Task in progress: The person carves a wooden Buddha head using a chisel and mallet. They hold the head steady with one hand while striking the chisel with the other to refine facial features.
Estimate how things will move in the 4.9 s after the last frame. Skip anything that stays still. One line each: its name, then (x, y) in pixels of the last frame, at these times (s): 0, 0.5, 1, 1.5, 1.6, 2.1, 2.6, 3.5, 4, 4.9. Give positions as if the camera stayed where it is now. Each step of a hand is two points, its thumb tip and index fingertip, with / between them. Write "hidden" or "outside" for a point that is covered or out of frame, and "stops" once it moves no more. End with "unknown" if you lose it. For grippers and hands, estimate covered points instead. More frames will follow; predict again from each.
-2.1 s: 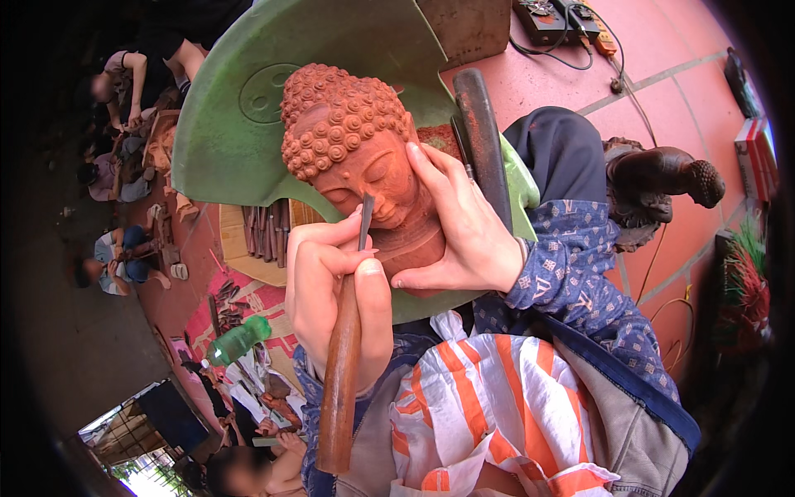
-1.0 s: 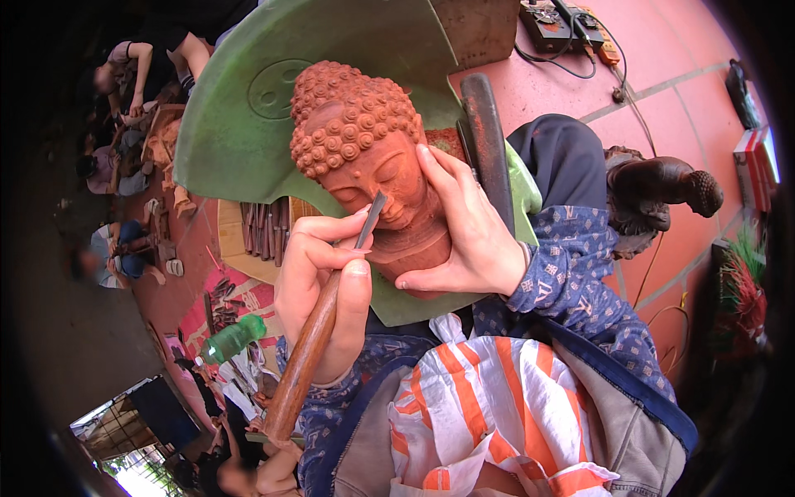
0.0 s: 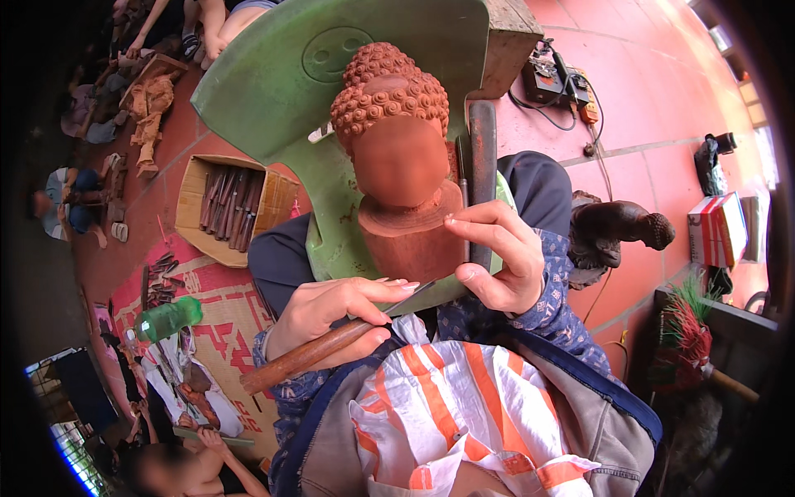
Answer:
wooden-handled chisel: (340, 338) (353, 337) (380, 296) (394, 290) (395, 289) (388, 287) (378, 284) (346, 270) (366, 281) (331, 261)
left hand: (385, 335)/(379, 319) (402, 337)/(394, 320) (410, 250)/(394, 242) (416, 247)/(396, 237) (417, 245)/(396, 235) (412, 244)/(389, 235) (404, 240)/(384, 230) (383, 234)/(364, 223) (390, 241)/(373, 233) (373, 217)/(364, 209)
right hand: (449, 275)/(454, 226) (454, 283)/(461, 282) (399, 259)/(453, 139) (397, 260)/(451, 140) stops

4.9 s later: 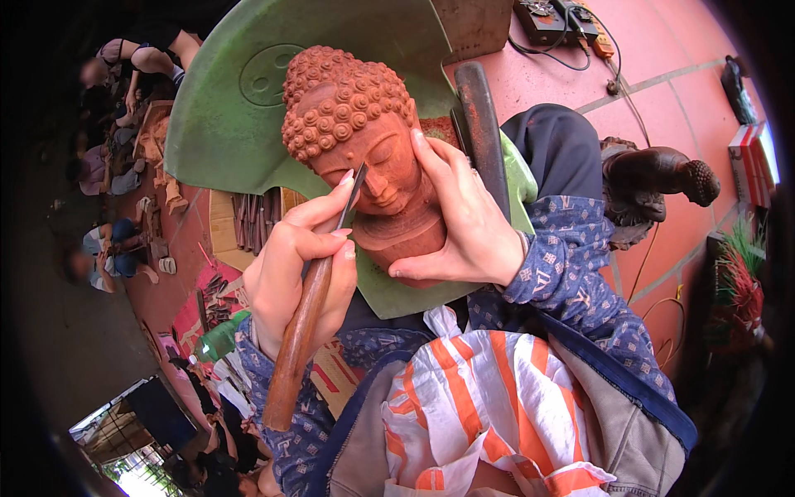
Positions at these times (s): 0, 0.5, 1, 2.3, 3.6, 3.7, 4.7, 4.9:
wooden-handled chisel: (312, 298) (273, 283) (309, 310) (269, 290) (269, 287) (261, 283) (298, 312) (276, 292)
left hand: (348, 242)/(332, 240) (335, 232)/(318, 222) (349, 265)/(324, 257) (330, 221)/(311, 226) (326, 220)/(307, 225) (323, 217)/(304, 222) (343, 230)/(325, 232) (336, 220)/(317, 226)

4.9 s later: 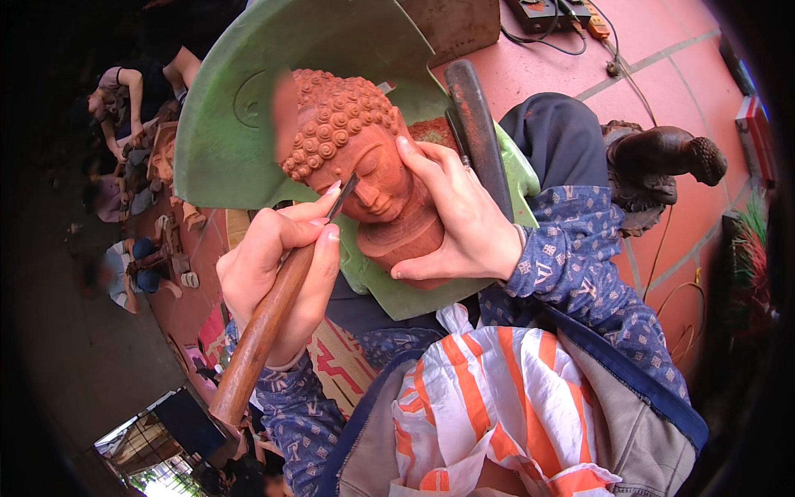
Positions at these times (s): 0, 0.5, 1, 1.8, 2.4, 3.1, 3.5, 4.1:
wooden-handled chisel: (281, 298) (295, 305) (297, 311) (307, 305) (297, 337) (498, 310) (503, 314) (473, 267)
left hand: (332, 230)/(314, 236) (342, 248)/(321, 255) (334, 238)/(314, 249) (341, 236)/(320, 247) (350, 321)/(330, 310) (439, 316)/(446, 304) (430, 305)/(408, 282) (452, 238)/(325, 187)

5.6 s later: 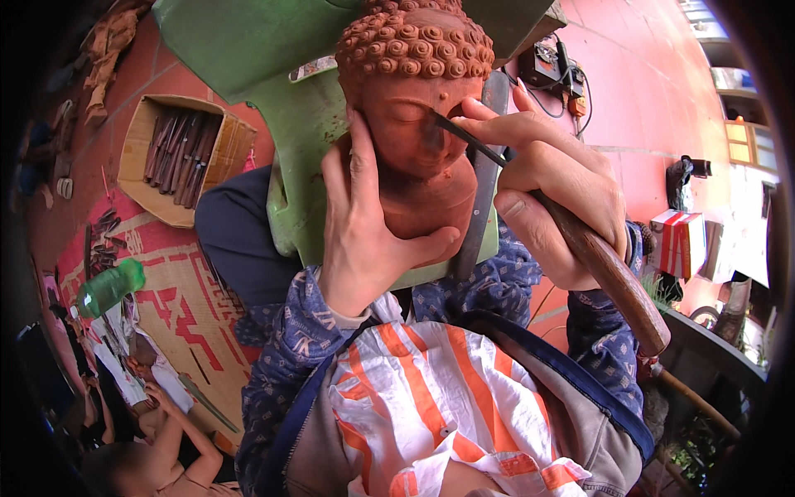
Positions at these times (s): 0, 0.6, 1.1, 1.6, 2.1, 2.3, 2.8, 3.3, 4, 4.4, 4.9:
wooden-handled chisel: (563, 221) (589, 259) (545, 347) (545, 296) (522, 311) (524, 305) (576, 254) (558, 217) (561, 212) (558, 211) (571, 194)
long dark wooden mallet: (486, 176) (486, 176) (486, 176) (481, 167) (526, 168) (544, 168) (531, 178) (652, 236) (668, 291) (672, 314) (683, 330)
left hand: (449, 230)/(349, 102) (467, 267)/(398, 140) (549, 382)/(604, 383) (573, 353)/(608, 356) (555, 367)/(588, 363) (554, 363)/(588, 359) (617, 330)/(621, 310) (635, 354)/(598, 285) (634, 355)/(599, 291) (633, 361)/(596, 292) (666, 346)/(626, 265)
right hand: (508, 200)/(523, 196) (531, 252)/(516, 236) (471, 230)/(519, 172) (467, 213)/(507, 150) (535, 190)/(515, 169) (552, 217)/(517, 200) (568, 246)/(554, 227) (574, 233)/(569, 208) (603, 251)/(596, 213) (632, 273)/(620, 220) (669, 302)/(656, 235)

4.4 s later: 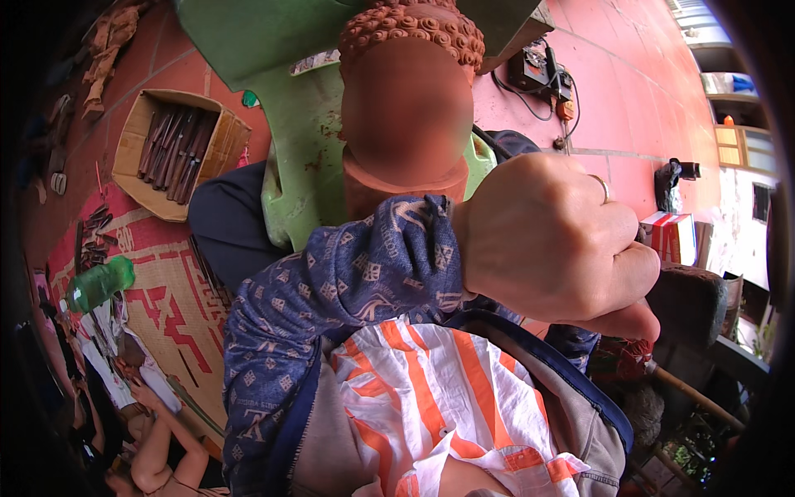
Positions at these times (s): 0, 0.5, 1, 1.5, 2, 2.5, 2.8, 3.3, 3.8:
wooden-handled chisel: (547, 189) (558, 171) (571, 149) (569, 135) (575, 147) (545, 196) (545, 188) (545, 183) (555, 170)
long dark wooden mallet: (665, 298) (677, 312) (697, 278) (703, 264) (701, 266) (679, 268) (679, 271) (672, 307) (680, 312)
left hand: (630, 333)/(588, 264) (663, 311)/(615, 236) (692, 259)/(633, 195) (693, 223)/(642, 171) (688, 239)/(638, 188) (628, 300)/(591, 263) (626, 294)/(590, 255) (625, 298)/(589, 249) (647, 278)/(606, 232)
right hand: (622, 261)/(608, 212) (661, 287)/(644, 224) (634, 235)/(680, 221) (642, 223)/(700, 209) (653, 228)/(680, 209) (625, 221)/(638, 225) (626, 225)/(638, 229) (626, 229)/(644, 236) (635, 224)/(647, 235)

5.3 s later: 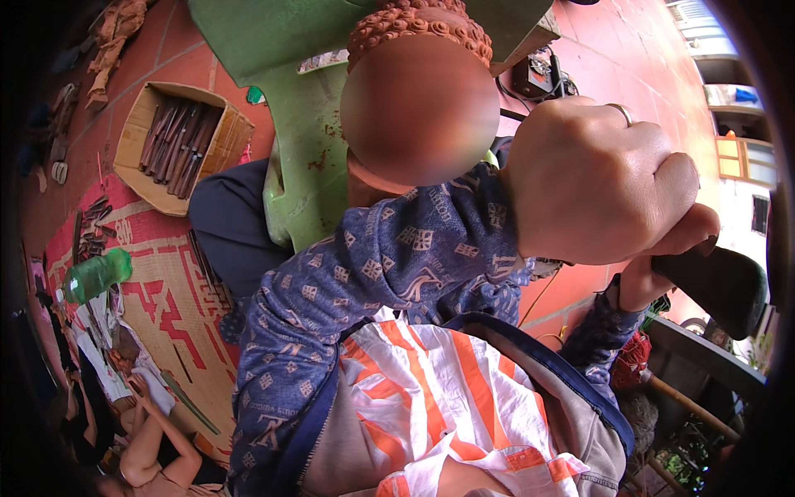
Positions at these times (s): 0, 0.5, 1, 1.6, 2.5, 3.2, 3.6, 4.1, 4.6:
wooden-handled chisel: (578, 142) (588, 131) (583, 133) (585, 128) (581, 175) (572, 157) (573, 142) (575, 140) (568, 156)
long dark wooden mallet: (699, 277) (716, 270) (729, 285) (722, 252) (717, 254) (718, 292) (715, 284) (702, 270) (698, 282)
left hand: (687, 220)/(642, 183) (702, 236)/(655, 177) (707, 251)/(653, 179) (708, 222)/(653, 162) (694, 288)/(645, 232) (695, 264)/(634, 215) (701, 236)/(638, 193) (694, 231)/(635, 191) (672, 243)/(618, 198)
right hand: (638, 227)/(686, 216) (653, 223)/(715, 210) (660, 225)/(715, 210) (663, 216)/(694, 198) (613, 239)/(656, 213) (651, 245)/(663, 226) (653, 229)/(704, 222) (653, 230)/(685, 220) (634, 239)/(676, 227)

